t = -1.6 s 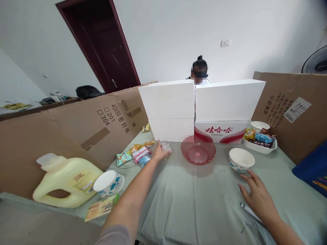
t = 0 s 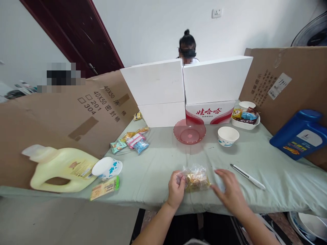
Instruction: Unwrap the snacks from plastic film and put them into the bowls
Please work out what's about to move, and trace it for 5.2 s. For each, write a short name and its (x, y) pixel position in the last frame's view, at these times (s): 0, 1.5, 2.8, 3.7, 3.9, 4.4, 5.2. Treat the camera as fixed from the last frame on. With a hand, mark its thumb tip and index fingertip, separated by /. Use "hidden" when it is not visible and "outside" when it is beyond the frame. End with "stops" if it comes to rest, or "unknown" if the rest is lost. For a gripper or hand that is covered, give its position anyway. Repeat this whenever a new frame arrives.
yellow snack packet: (196, 180) (196, 179) (189, 131) stops
clear plastic film: (196, 178) (196, 191) (194, 185) (196, 186) (197, 185) (196, 188) (184, 184)
left hand: (184, 176)/(183, 174) (189, 188)/(192, 177) (197, 171)/(201, 165) (173, 204)/(179, 204) (177, 196)/(178, 199) (174, 194)/(176, 196) (163, 180)/(164, 182)
right hand: (214, 184)/(216, 172) (211, 185)/(210, 183) (202, 177)/(202, 165) (225, 201)/(218, 198) (225, 188)/(220, 187) (221, 177)/(218, 176) (204, 164)/(204, 165)

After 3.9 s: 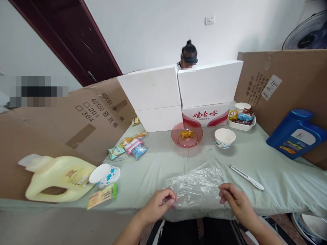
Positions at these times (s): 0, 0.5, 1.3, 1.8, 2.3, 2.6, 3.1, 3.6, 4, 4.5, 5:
clear plastic film: (195, 189) (194, 193) (183, 188) (182, 186) (187, 186) (194, 188) (199, 196) (200, 188) (201, 188) (205, 196) (203, 207)
left hand: (175, 201)/(176, 204) (172, 199)/(174, 201) (161, 185)/(162, 186) (160, 182)/(159, 181) (185, 196)/(182, 178) (181, 185)/(176, 172) (175, 208)/(183, 202) (175, 183)/(176, 181) (191, 190)/(193, 179) (184, 197)/(187, 184) (201, 199)/(203, 194)
right hand: (223, 190)/(218, 190) (219, 179)/(216, 179) (202, 167)/(202, 168) (202, 168)/(202, 166) (193, 185)/(193, 168) (204, 188)/(209, 172) (231, 210)/(218, 200) (224, 184)/(223, 179) (210, 192)/(208, 179) (237, 212)/(225, 202) (224, 236)/(219, 237)

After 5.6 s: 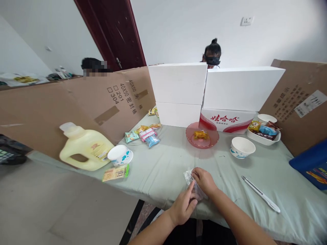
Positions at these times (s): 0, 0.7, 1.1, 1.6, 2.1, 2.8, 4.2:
clear plastic film: (195, 185) (194, 187) (195, 186) (195, 190) (195, 187) (195, 187) (190, 179)
left hand: (197, 202)/(196, 182) (193, 210)/(197, 201) (195, 210)/(199, 210) (188, 190)/(191, 189) (190, 187)/(193, 186) (186, 191)/(193, 180) (187, 180)/(192, 169)
right hand: (194, 173)/(192, 174) (190, 172)/(193, 173) (193, 171)/(195, 172) (192, 172)/(193, 174) (198, 176)/(198, 172) (198, 200)/(196, 186) (193, 176)/(193, 172)

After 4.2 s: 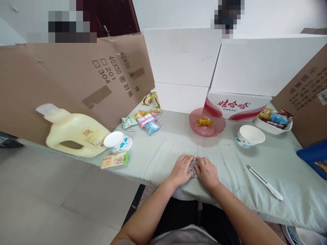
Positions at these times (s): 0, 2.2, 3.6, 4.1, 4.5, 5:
blue snack packet: (152, 127) (152, 127) (204, 178) (205, 178) (212, 181) (212, 181)
clear plastic film: (152, 127) (152, 127) (203, 176) (204, 176) (207, 178) (205, 179)
white-tipped metal tongs: (265, 182) (265, 182) (239, 182) (247, 185) (259, 190) (259, 190)
left hand: (190, 168)/(196, 158) (175, 150)/(177, 145) (196, 189)/(199, 185) (198, 186)/(198, 173) (217, 205)/(229, 204) (180, 169)/(179, 169)
right hand: (196, 164)/(196, 160) (252, 126)/(252, 132) (239, 186)/(232, 178) (249, 188)/(241, 182) (238, 192)/(234, 184) (222, 193)/(217, 191)

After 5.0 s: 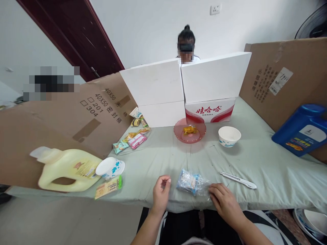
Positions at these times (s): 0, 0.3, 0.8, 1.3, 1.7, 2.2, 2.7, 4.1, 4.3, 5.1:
blue snack packet: (189, 182) (188, 182) (185, 190) (192, 190) (196, 179) (196, 178) (179, 130) (185, 135) stops
clear plastic film: (195, 184) (194, 183) (195, 192) (199, 189) (195, 185) (198, 185) (193, 182) (189, 183) (191, 184) (192, 187)
left hand: (170, 179)/(170, 180) (184, 188)/(185, 178) (166, 177)/(163, 179) (195, 194)/(197, 179) (195, 221)/(194, 218) (193, 188)/(194, 169) (183, 134)/(174, 127) (165, 176)/(167, 169) (166, 204)/(172, 182) (168, 187)/(167, 188)
right hand: (212, 193)/(208, 192) (202, 193)/(202, 180) (213, 176)/(213, 179) (210, 168)/(211, 171) (214, 158)/(214, 155) (205, 187)/(203, 166) (204, 190)/(204, 168) (203, 181)/(201, 169) (213, 232)/(199, 203) (218, 180)/(215, 179)

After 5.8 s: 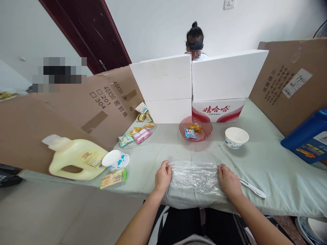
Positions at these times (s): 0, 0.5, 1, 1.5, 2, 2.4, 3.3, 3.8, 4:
clear plastic film: (194, 179) (199, 175) (199, 179) (196, 178) (197, 180) (199, 176) (198, 173) (198, 178) (204, 187)
left hand: (170, 166)/(170, 163) (184, 168)/(185, 166) (202, 186)/(203, 169) (179, 174)/(178, 162) (175, 196)/(179, 189) (173, 182)/(175, 184) (193, 174)/(193, 164) (180, 176)/(178, 167) (188, 176)/(187, 170)
right hand: (219, 168)/(219, 169) (217, 167)/(219, 170) (206, 176)/(204, 166) (210, 181)/(213, 166) (218, 205)/(209, 190) (227, 186)/(223, 187) (202, 178)/(200, 165) (221, 202)/(219, 183) (236, 212)/(223, 200)

